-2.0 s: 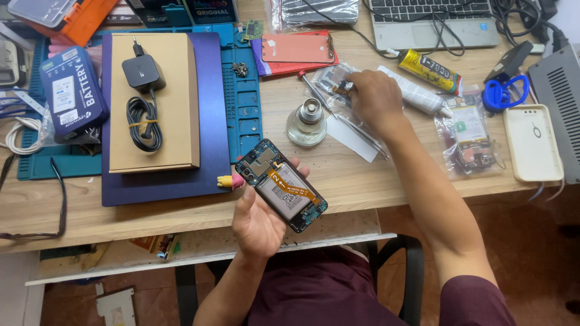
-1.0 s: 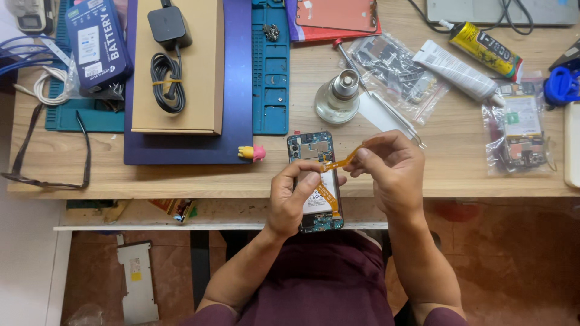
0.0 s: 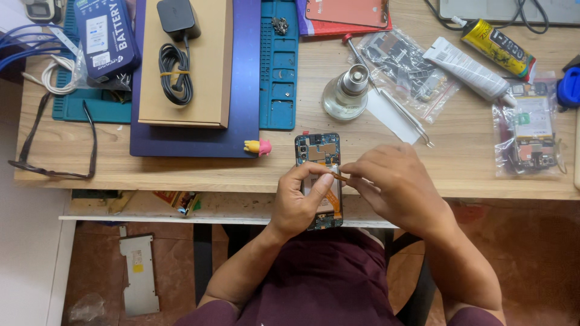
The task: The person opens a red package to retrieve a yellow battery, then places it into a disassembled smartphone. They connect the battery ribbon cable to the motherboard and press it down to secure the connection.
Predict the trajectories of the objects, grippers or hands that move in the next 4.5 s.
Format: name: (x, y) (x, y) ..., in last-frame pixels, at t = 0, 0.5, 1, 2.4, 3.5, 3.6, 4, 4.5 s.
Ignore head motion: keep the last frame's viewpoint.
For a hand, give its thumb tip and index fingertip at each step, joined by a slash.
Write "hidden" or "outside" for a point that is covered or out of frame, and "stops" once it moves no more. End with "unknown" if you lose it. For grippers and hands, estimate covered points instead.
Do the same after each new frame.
disassembled smartphone: (319, 182) (324, 175) (324, 172) (340, 185) stops
orange ribbon cable: (341, 177) (337, 200) (324, 192) (333, 199) stops
left hand: (330, 176)/(333, 174) (303, 168)/(307, 140) (312, 164)/(310, 138) (330, 172)/(334, 144) stops
right hand: (348, 175)/(344, 171) (330, 185)/(338, 176) (320, 182)/(327, 179) (334, 166)/(335, 133) (334, 164)/(337, 134) (335, 163)/(337, 135) (338, 161)/(337, 136) (333, 170)/(336, 140)

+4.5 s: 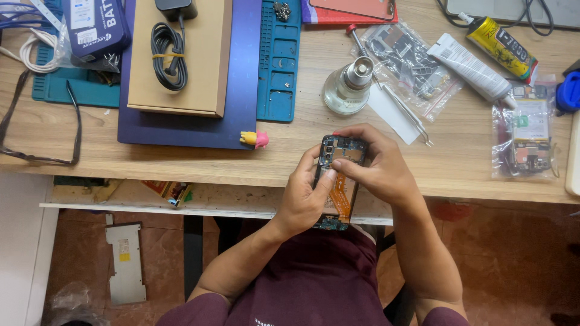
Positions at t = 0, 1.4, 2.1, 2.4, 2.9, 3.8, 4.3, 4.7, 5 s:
disassembled smartphone: (338, 183) (338, 184) (337, 182) (335, 179) (333, 179) (323, 162) (341, 164) (357, 160) (355, 161)
orange ribbon cable: (335, 197) (334, 198) (333, 197) (330, 195) (328, 195) (322, 174) (339, 176) (353, 172) (352, 172)
left hand: (328, 169)/(332, 140) (328, 171)/(334, 144) (328, 169)/(337, 140) (325, 166)/(332, 139) (321, 163)/(329, 135) (311, 155)/(306, 123) (305, 160)/(307, 121) (305, 142)/(300, 133) (307, 161)/(345, 148)
right hand: (332, 165)/(337, 134) (329, 165)/(335, 135) (331, 162)/(335, 134) (328, 156)/(331, 125) (323, 159)/(323, 127) (337, 168)/(344, 125) (355, 177)/(353, 136) (373, 176)/(372, 134) (371, 175)/(369, 133)

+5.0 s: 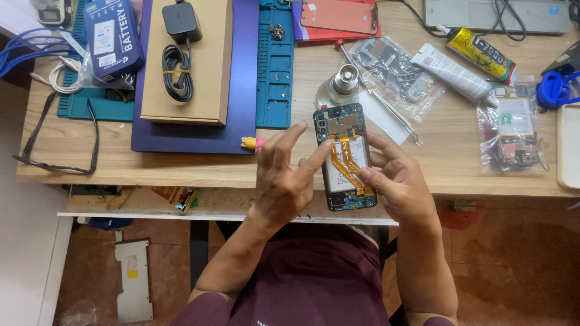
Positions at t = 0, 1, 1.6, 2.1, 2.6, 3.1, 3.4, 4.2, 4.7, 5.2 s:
disassembled smartphone: (345, 158) (345, 190) (336, 176) (328, 181) (326, 185) (331, 190) stops
orange ribbon cable: (343, 168) (351, 196) (339, 172) (330, 183) (329, 187) (332, 193) stops
left hand: (301, 158)/(333, 144) (319, 181)/(323, 160) (323, 180)/(318, 152) (330, 166)/(327, 162) (327, 171)/(327, 168) (329, 179)/(331, 176) stops
right hand: (359, 169)/(357, 132) (373, 158)/(338, 131) (350, 175)/(361, 124) (342, 182)/(348, 134) (347, 175)/(346, 142) (336, 165)/(338, 149) (333, 165)/(336, 145) stops

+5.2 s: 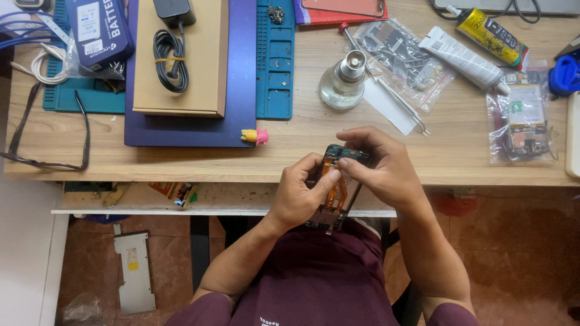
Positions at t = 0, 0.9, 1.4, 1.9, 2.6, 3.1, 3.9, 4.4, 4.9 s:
right hand: (339, 161)/(340, 135) (335, 163)/(334, 147) (336, 165)/(335, 150) (344, 160)/(336, 147) (341, 164)/(338, 149) (337, 167)/(336, 153) (337, 168)/(337, 150) (347, 165)/(336, 150) (341, 174)/(337, 153)

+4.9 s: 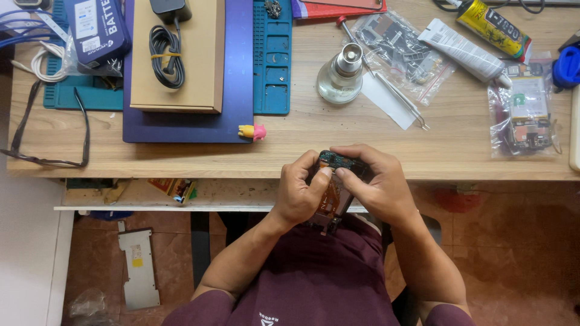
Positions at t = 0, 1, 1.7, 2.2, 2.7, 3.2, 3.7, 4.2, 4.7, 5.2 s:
orange ribbon cable: (333, 191) (335, 192) (340, 192) (342, 194) (345, 195) stops
left hand: (327, 168)/(328, 177) (326, 167)/(330, 175) (330, 169)/(336, 176) (332, 173)/(337, 177) (339, 177)/(342, 178) (339, 175)/(342, 175) (339, 176)/(342, 178) (340, 176)/(341, 175) (342, 180)/(341, 178) (342, 181)/(344, 179)

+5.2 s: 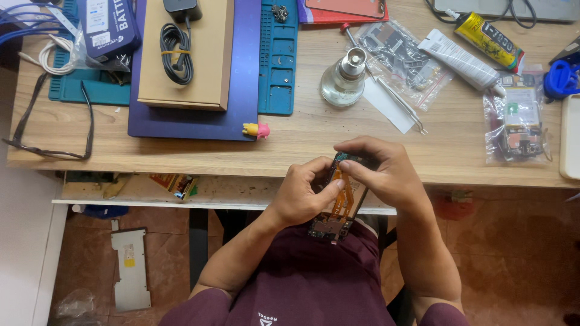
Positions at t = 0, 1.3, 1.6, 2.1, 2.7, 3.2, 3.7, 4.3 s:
disassembled smartphone: (341, 197) (335, 190) (327, 187) (337, 146) (327, 163) stops
orange ribbon cable: (349, 193) (343, 187) (336, 185) (340, 156) (325, 181) stops
left hand: (345, 179)/(347, 177) (338, 166)/(340, 164) (341, 161)/(341, 160) (257, 143)/(308, 117) (336, 166)/(332, 138) (331, 160)/(330, 135) (329, 163)/(331, 138) (331, 163)/(333, 140)
right hand: (341, 164)/(337, 148) (362, 142)/(351, 122) (363, 157)/(347, 126) (366, 157)/(389, 135) (361, 146)/(363, 116) (341, 146)/(346, 113) (336, 149)/(341, 113) (338, 150)/(345, 110)

